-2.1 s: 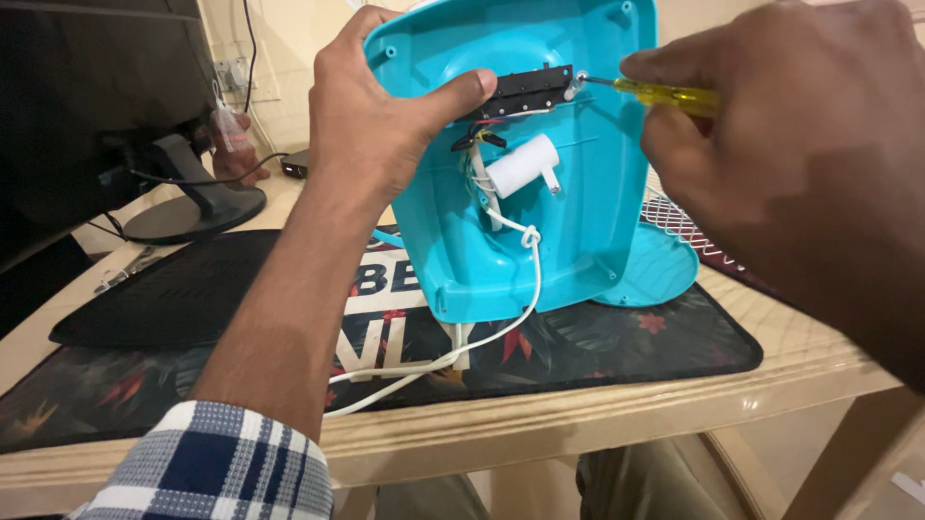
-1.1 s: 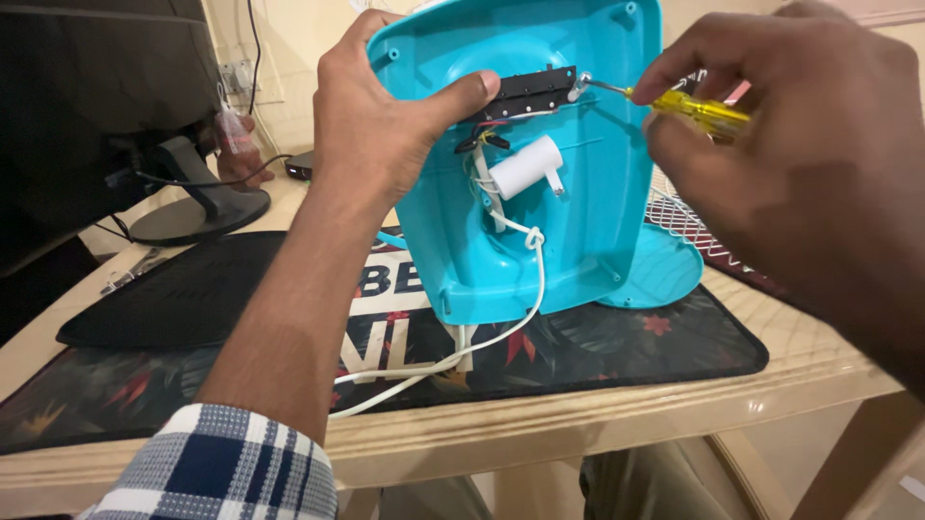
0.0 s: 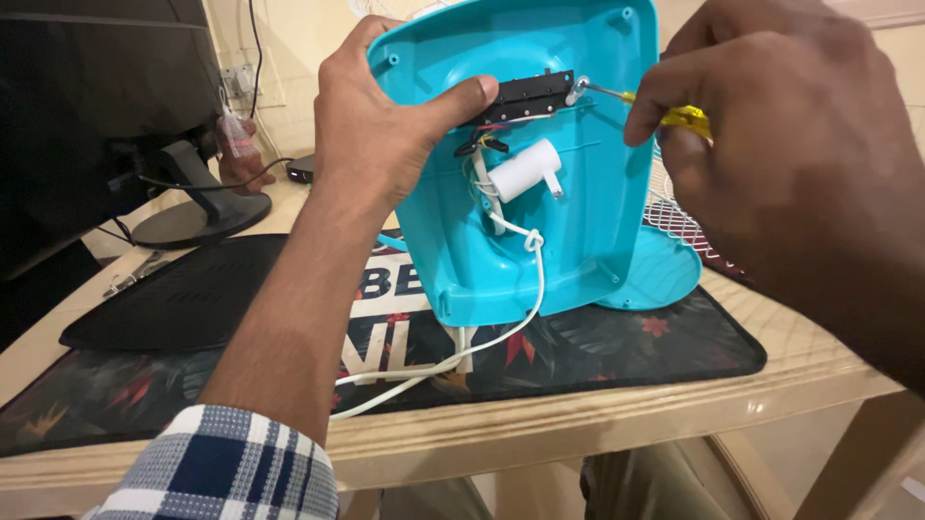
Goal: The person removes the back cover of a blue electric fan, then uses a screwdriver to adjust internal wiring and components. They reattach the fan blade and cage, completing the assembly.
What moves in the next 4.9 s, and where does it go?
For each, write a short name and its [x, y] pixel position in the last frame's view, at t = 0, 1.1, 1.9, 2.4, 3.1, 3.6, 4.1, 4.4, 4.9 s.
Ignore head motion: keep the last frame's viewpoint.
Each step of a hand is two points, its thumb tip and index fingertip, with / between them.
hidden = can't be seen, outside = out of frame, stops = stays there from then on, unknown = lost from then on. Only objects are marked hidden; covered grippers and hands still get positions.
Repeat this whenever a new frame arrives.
yellow-handled screwdriver: [676, 113] [620, 313] [602, 321] stops
small silver screw: [582, 84] [582, 84] [570, 74] [580, 98] [517, 212] [398, 273] [357, 285] hidden hidden
left hand: [488, 97]/[430, 52] [483, 89]/[431, 42] [486, 90]/[421, 28] [484, 93]/[422, 51] [440, 117]/[356, 70] [389, 267]/[402, 287] [348, 285]/[348, 290] [347, 296]/[343, 289] [332, 303]/[340, 300]
right hand: [672, 137]/[644, 131] [612, 330]/[596, 294] [580, 70]/[589, 118] [594, 96]/[601, 100] [522, 212]/[523, 220] [397, 281]/[399, 277] [439, 289]/[437, 282] [478, 279]/[474, 280] [507, 280]/[501, 281]

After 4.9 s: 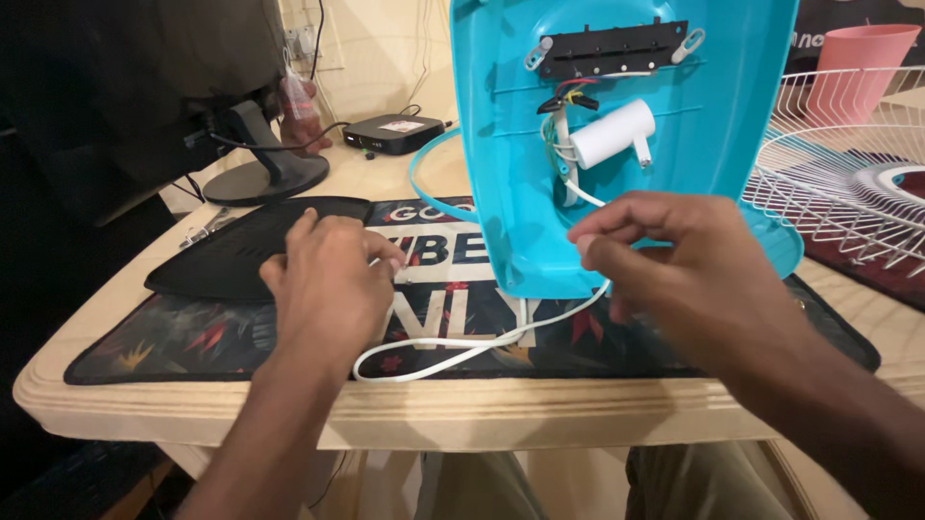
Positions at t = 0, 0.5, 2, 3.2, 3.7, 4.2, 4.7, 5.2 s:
yellow-handled screwdriver: [738, 306] [738, 306] [788, 214] [808, 193] [766, 211] [807, 185] [804, 190] [744, 191]
left hand: [393, 267]/[401, 264] [488, 194]/[432, 149] [569, 149]/[537, 125] [561, 125]/[537, 122] [571, 136]/[537, 115] [581, 140]/[542, 116] [581, 137]/[537, 111] [578, 141]/[535, 111]
right hand: [585, 256]/[576, 256] [757, 264]/[753, 252] [794, 233]/[768, 251] [753, 187]/[741, 192] [720, 204]/[681, 219] [703, 209]/[703, 193] [699, 224]/[694, 180] [684, 212]/[676, 199]

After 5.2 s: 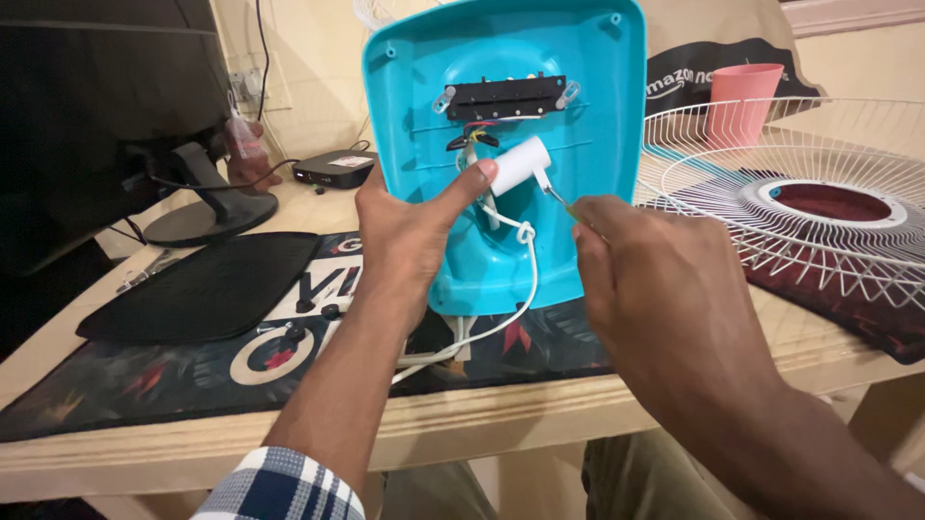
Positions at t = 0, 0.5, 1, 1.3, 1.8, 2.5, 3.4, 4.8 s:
yellow-handled screwdriver: [577, 215] [579, 207] [623, 216] [613, 220] [591, 216] [632, 257] [609, 220] [608, 223]
right hand: [580, 230]/[577, 218] [609, 242]/[583, 204] [596, 198]/[607, 191] [599, 214]/[600, 230] [586, 236]/[602, 230] [620, 276]/[608, 275] [609, 243]/[595, 217] [589, 227]/[600, 213]

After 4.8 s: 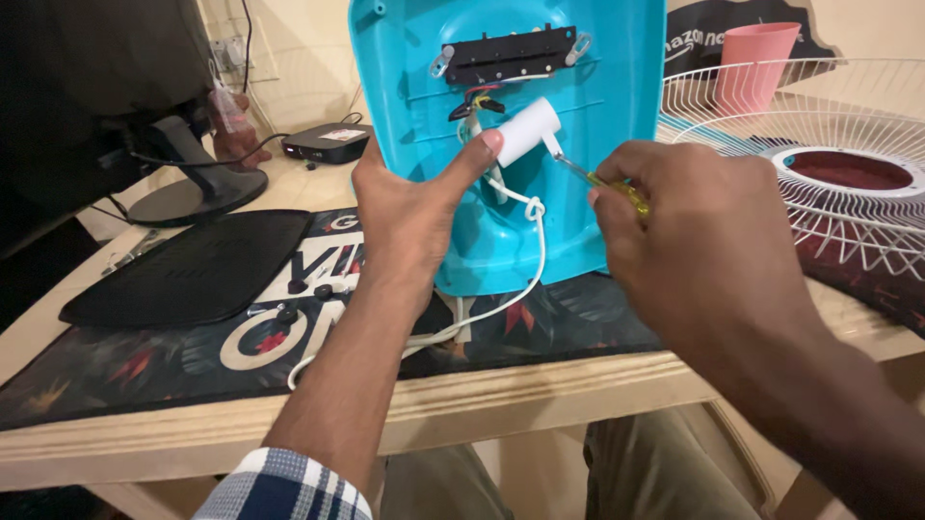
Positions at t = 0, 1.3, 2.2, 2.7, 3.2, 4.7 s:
yellow-handled screwdriver: [619, 194] [602, 186] [632, 237] [618, 196] [635, 227] [625, 243]
right hand: [599, 198]/[610, 183] [616, 197]/[596, 196] [641, 210]/[628, 229] [591, 201]/[608, 176] [619, 203]/[609, 195] [618, 222]/[603, 231]

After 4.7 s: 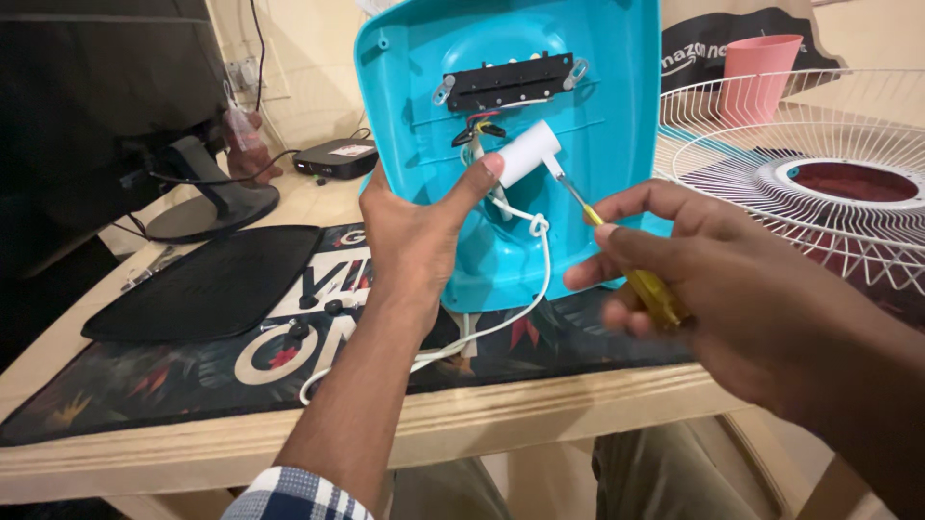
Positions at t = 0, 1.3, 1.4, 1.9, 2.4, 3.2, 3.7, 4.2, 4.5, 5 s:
yellow-handled screwdriver: [624, 257] [628, 219] [629, 220] [636, 233] [603, 204] [637, 239] [609, 207] [610, 206] [605, 221] [594, 169]
right hand: [618, 237]/[604, 245] [596, 224]/[608, 190] [610, 237]/[617, 212] [629, 214]/[608, 226] [606, 218]/[608, 227] [630, 193]/[612, 224] [613, 227]/[614, 220] [621, 206]/[607, 223] [590, 244]/[599, 233] [559, 174]/[562, 204]

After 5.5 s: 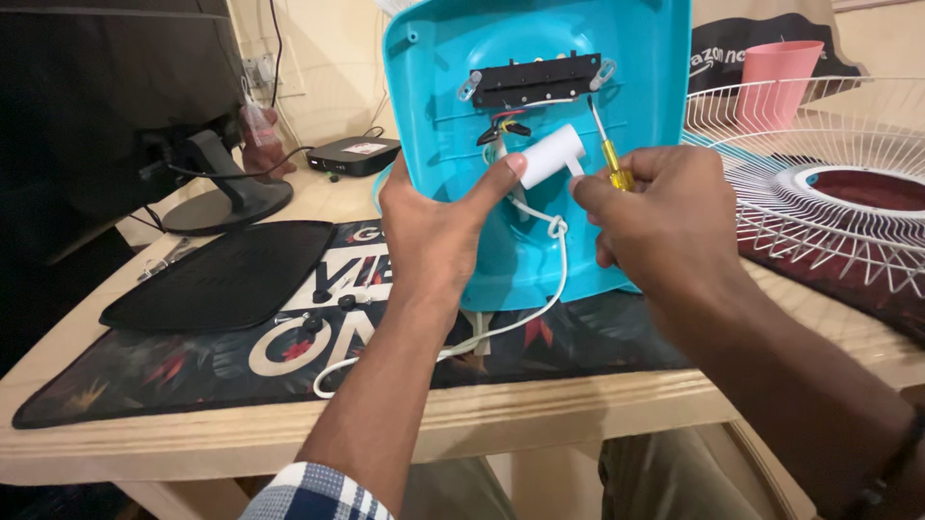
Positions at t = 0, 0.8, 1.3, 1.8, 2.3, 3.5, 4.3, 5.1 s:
yellow-handled screwdriver: [617, 170] [622, 176] [603, 171] [625, 174] [514, 226] [486, 263] [523, 257] [675, 301]
small silver screw: hidden hidden hidden [569, 185] [456, 228] hidden hidden hidden
left hand: [517, 163]/[480, 139] [565, 180]/[361, 105] [557, 186]/[369, 109] [524, 192]/[419, 95] [450, 231]/[434, 210] [268, 352]/[266, 343] [293, 264]/[276, 243] [453, 223]/[431, 195]
right hand: [579, 189]/[594, 212] [584, 188]/[595, 209] [572, 181]/[603, 189] [582, 183]/[582, 207] [466, 216]/[482, 255] [459, 288]/[465, 269] [513, 280]/[502, 263] [665, 312]/[657, 296]

